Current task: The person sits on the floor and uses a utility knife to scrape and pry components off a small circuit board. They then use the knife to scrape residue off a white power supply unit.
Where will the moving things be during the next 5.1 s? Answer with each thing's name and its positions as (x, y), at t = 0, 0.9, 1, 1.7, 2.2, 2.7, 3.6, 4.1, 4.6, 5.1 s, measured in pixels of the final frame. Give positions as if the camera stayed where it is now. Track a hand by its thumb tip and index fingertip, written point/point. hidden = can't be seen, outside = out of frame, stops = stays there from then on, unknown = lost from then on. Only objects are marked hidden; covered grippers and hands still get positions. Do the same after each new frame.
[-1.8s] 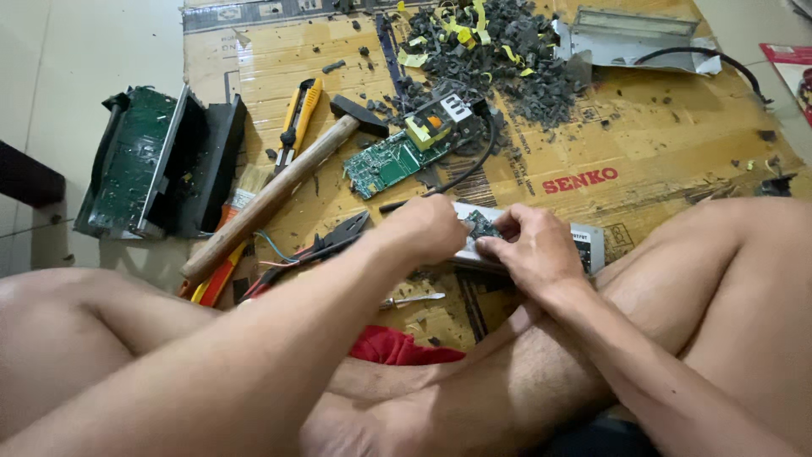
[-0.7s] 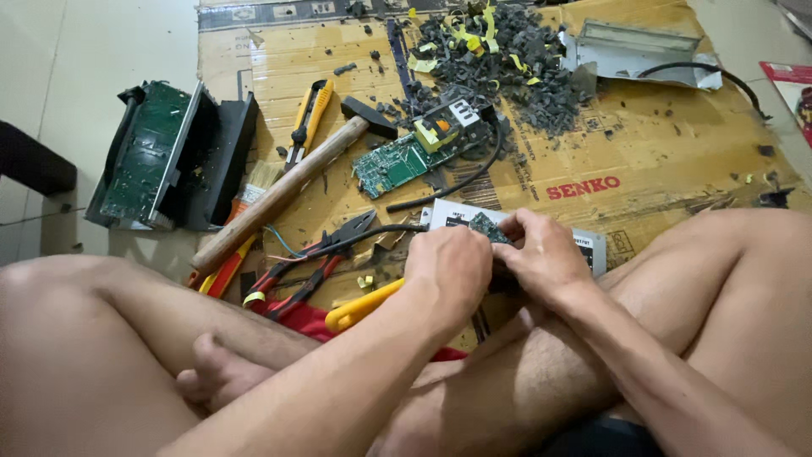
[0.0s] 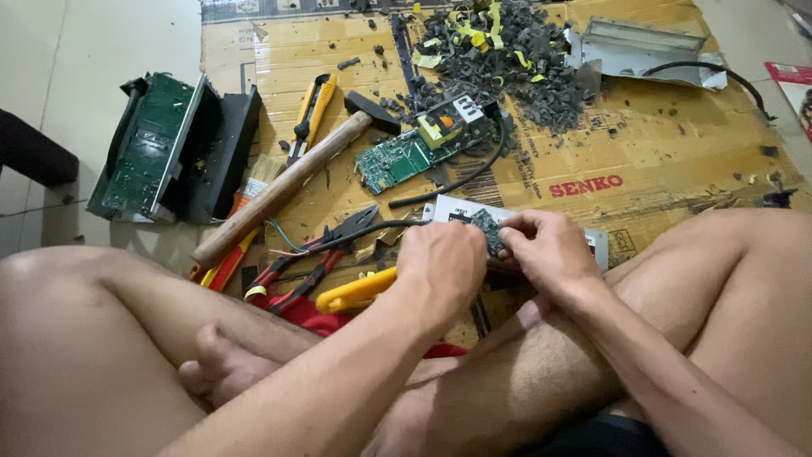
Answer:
yellow-handled knife: (378, 283) (373, 264) (362, 267) (364, 265) (367, 252) (391, 282) (375, 268) (367, 271) (368, 291) (336, 304)
left hand: (463, 252)/(460, 256) (458, 244)/(455, 251) (454, 250)/(452, 257) (455, 249)/(451, 263) (455, 252)/(454, 250) (475, 247)/(474, 260) (460, 234)/(458, 249) (452, 246)/(452, 261) (461, 255)/(450, 267) (472, 231)/(449, 236)
right hand: (505, 232)/(500, 227) (495, 253)/(500, 229) (503, 253)/(498, 228) (495, 255)/(495, 230) (496, 254)/(495, 228) (490, 252)/(488, 227) (493, 249)/(493, 229) (495, 253)/(495, 228) (494, 256)/(495, 230) (484, 247)/(488, 225)

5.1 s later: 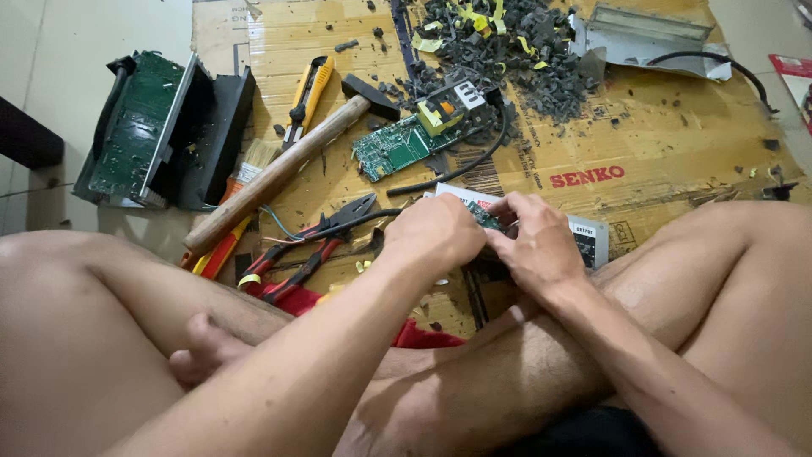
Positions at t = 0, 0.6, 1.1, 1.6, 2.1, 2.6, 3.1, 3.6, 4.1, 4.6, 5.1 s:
small green circuit board: (483, 217) (474, 218) (501, 224) (496, 221) (490, 224) (489, 220) (491, 217) (488, 218) (493, 214) (493, 216) (506, 213)
yellow-handled knife: (332, 293) (337, 257) (303, 230) stops
small metal screwdriver: (440, 282) (440, 282) (440, 282) (428, 261) (469, 255) hidden hidden hidden hidden hidden hidden
left hand: (473, 220)/(448, 225) (431, 208)/(425, 219) (369, 283)/(362, 260) (427, 284)/(420, 280) (459, 259)/(467, 272) (465, 258)/(473, 274) (459, 253)/(465, 258) (457, 245)/(467, 252) (475, 252)/(480, 257) (472, 237)/(481, 237) (493, 229)/(474, 233)
right hand: (483, 237)/(488, 214) (485, 224)/(486, 213) (504, 216)/(497, 184) (484, 230)/(498, 198) (487, 247)/(487, 203) (484, 249)/(491, 201) (485, 248)/(491, 205) (482, 248)/(493, 203) (487, 246)/(494, 203) (487, 247)/(502, 206) (485, 246)/(501, 207)

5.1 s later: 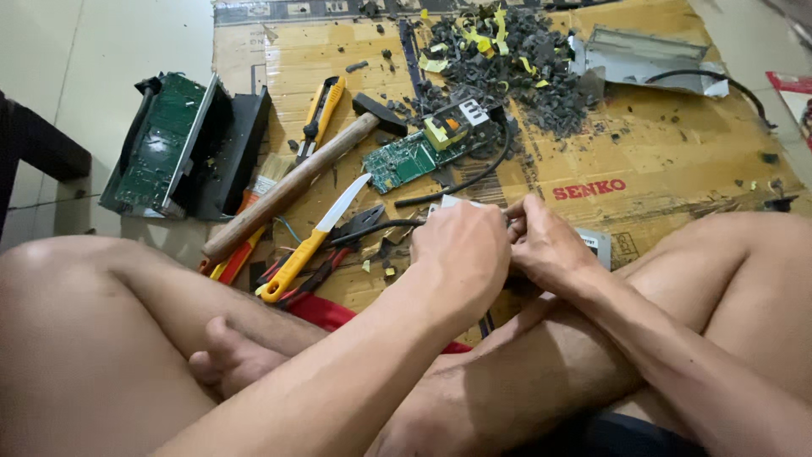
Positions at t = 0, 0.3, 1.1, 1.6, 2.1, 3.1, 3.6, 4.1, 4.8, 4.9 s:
small green circuit board: (510, 223) (500, 225) (492, 229) (495, 228) (494, 227) (494, 223) stops
left hand: (497, 237)/(479, 242) (497, 241)/(476, 243) (455, 241)/(459, 251) (454, 244)/(457, 251) (456, 246)/(454, 249) (478, 223)/(473, 230) (466, 249)/(461, 254) (473, 256)/(477, 265) (494, 243)/(483, 256) (493, 247)/(481, 260)
right hand: (490, 255)/(505, 218) (492, 250)/(507, 216) (500, 255)/(496, 205) (496, 244)/(495, 222) (497, 241)/(496, 222) (489, 233)/(497, 219) (492, 242)/(497, 218) (493, 243)/(501, 230) (502, 240)/(508, 225) (503, 240)/(508, 225)

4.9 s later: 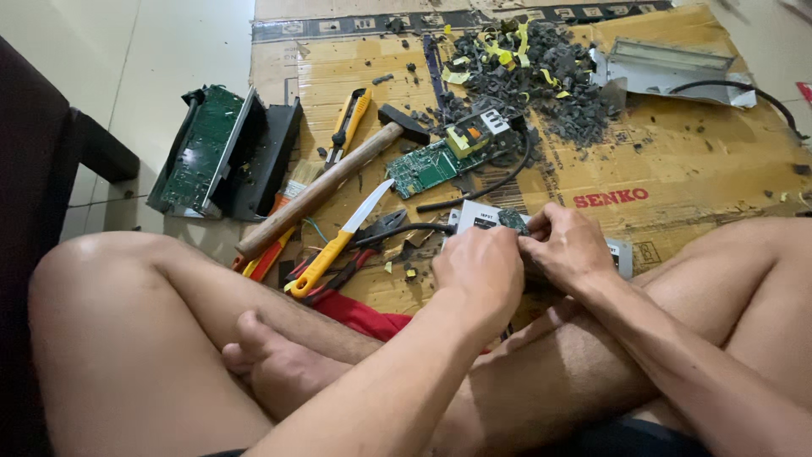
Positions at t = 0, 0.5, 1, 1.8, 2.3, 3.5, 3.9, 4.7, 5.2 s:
small green circuit board: (513, 222) (514, 219) (514, 216) (512, 229) (515, 231) (518, 229) (514, 228) (512, 229) (514, 248)
small metal screwdriver: hidden hidden hidden hidden hidden hidden hidden (486, 248) (460, 257)
left hand: (512, 248)/(500, 261) (510, 244)/(502, 262) (517, 253)/(512, 265) (487, 253)/(498, 257) (478, 258)/(492, 269) (501, 242)/(485, 257) (495, 264)/(501, 272) (489, 263)/(499, 263) (460, 269)/(463, 264)
right hand: (522, 243)/(528, 230) (522, 239)/(528, 228) (520, 236)/(528, 228) (513, 231)/(525, 236) (503, 256)/(506, 205) (508, 255)/(507, 210) (512, 252)/(509, 208) (499, 250)/(511, 213) (516, 226)/(527, 229)

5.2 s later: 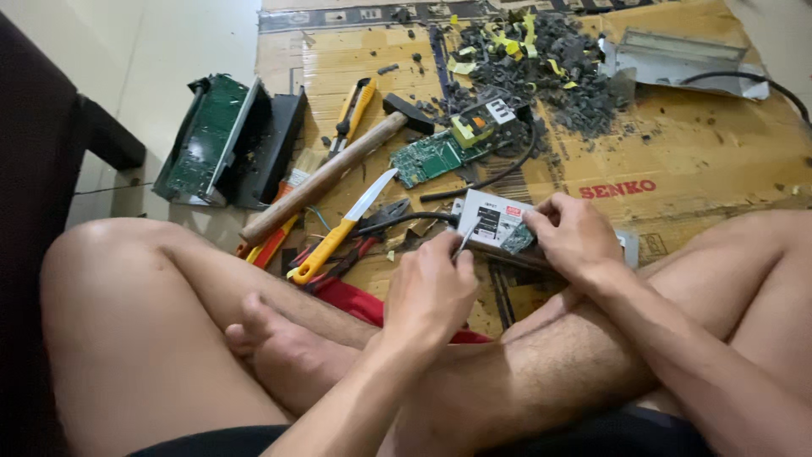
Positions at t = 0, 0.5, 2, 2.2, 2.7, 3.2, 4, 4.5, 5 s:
small green circuit board: (519, 237) (528, 229) (529, 228) (528, 229) (527, 228) (524, 223) stops
small metal screwdriver: (463, 242) (500, 251) (507, 251) (506, 251) (507, 249) hidden hidden (510, 243) hidden
left hand: (463, 254)/(466, 250) (497, 260)/(504, 270) (497, 259)/(511, 259) (494, 260)/(512, 262) (495, 259)/(513, 266) (507, 259)/(502, 272) (509, 260)/(509, 268) (507, 258)/(524, 258) (502, 245)/(505, 251)
right hand: (522, 214)/(533, 218) (529, 249)/(528, 206) (519, 253)/(526, 205) (521, 252)/(525, 204) (524, 252)/(526, 206) (523, 248)/(524, 205) (519, 243)/(521, 202) stops

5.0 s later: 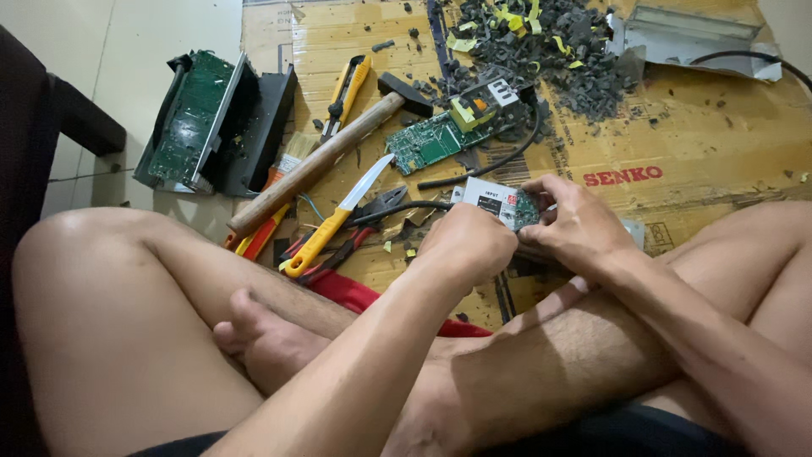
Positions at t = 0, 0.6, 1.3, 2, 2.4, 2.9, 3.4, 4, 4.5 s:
small metal screwdriver: hidden hidden (427, 248) (464, 258) (505, 243) (511, 235) (505, 232) hidden hidden
left hand: (505, 239)/(507, 244) (528, 239)/(504, 250) (428, 269)/(433, 266) (458, 282)/(461, 275) (503, 259)/(509, 246) (523, 247)/(509, 252) (512, 250)/(501, 259) (552, 237)/(518, 228) (511, 251)/(506, 253)
right hand: (520, 232)/(525, 187) (527, 230)/(531, 184) (501, 228)/(520, 215) (537, 221)/(547, 208) (513, 239)/(530, 193) (504, 240)/(522, 195) (502, 239)/(522, 197) (510, 249)/(521, 201) (508, 246)/(519, 200)

